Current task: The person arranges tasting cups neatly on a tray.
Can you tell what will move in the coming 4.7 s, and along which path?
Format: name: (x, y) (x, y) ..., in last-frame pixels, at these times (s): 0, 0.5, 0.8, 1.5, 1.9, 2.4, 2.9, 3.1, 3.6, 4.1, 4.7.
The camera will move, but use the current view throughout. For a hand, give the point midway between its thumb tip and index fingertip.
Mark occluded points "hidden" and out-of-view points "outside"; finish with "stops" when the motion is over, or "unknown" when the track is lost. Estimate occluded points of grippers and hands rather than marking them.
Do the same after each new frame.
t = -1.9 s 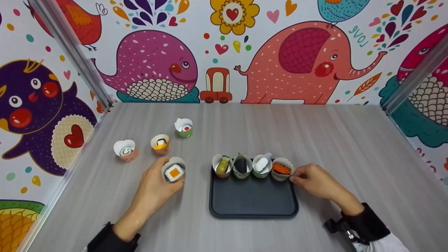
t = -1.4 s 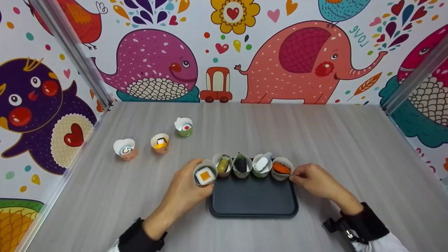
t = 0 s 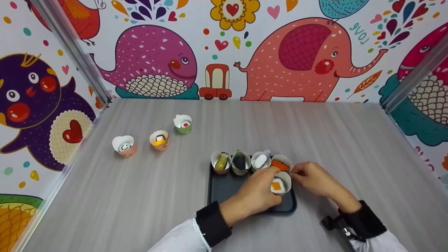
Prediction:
paper cup with square orange-centered sushi: (280, 184) (291, 187) (291, 189) (287, 189) stops
left hand: (280, 189) (287, 194) (288, 193) (286, 193) (269, 179) (222, 165) (159, 149) (145, 147) (130, 138) (124, 143) (125, 145)

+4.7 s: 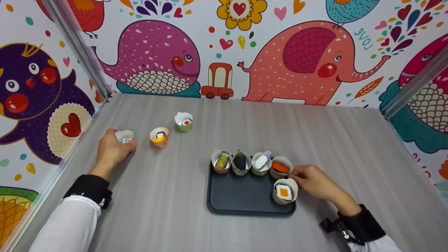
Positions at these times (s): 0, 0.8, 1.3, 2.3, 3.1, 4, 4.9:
pink paper cup with round sushi roll: (125, 139) (130, 144) (154, 149) (215, 165) (255, 183) (264, 190) (263, 192)
left hand: (125, 141) (134, 145) (159, 152) (219, 168) (257, 186) (265, 193) (266, 192)

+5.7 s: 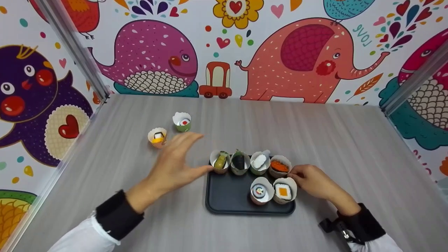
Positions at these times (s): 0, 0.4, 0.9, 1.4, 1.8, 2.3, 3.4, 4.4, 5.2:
orange paper cup with yellow nigiri sushi: (158, 137) (158, 137) (158, 137) (158, 137) (158, 136) (159, 135) (200, 161) (239, 185) (241, 191)
left hand: (208, 155) (173, 142) (158, 133) (160, 140) (162, 141) (163, 140) (205, 165) (243, 189) (244, 193)

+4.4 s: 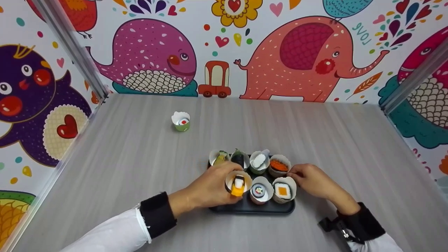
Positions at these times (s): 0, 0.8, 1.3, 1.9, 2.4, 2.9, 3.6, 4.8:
left hand: (242, 188) (243, 192) (245, 195) (237, 190) (213, 167) (197, 140) (185, 119) (180, 122)

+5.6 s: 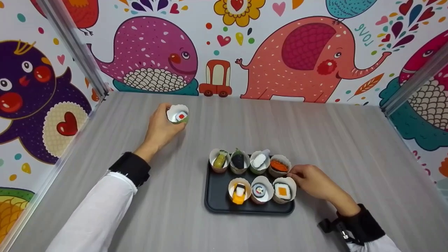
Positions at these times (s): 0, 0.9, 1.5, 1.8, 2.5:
green paper cup with red-centered sushi roll: (178, 115) (196, 149) (209, 176) (213, 183) (217, 189)
left hand: (179, 119) (198, 154) (211, 180) (215, 186) (217, 194)

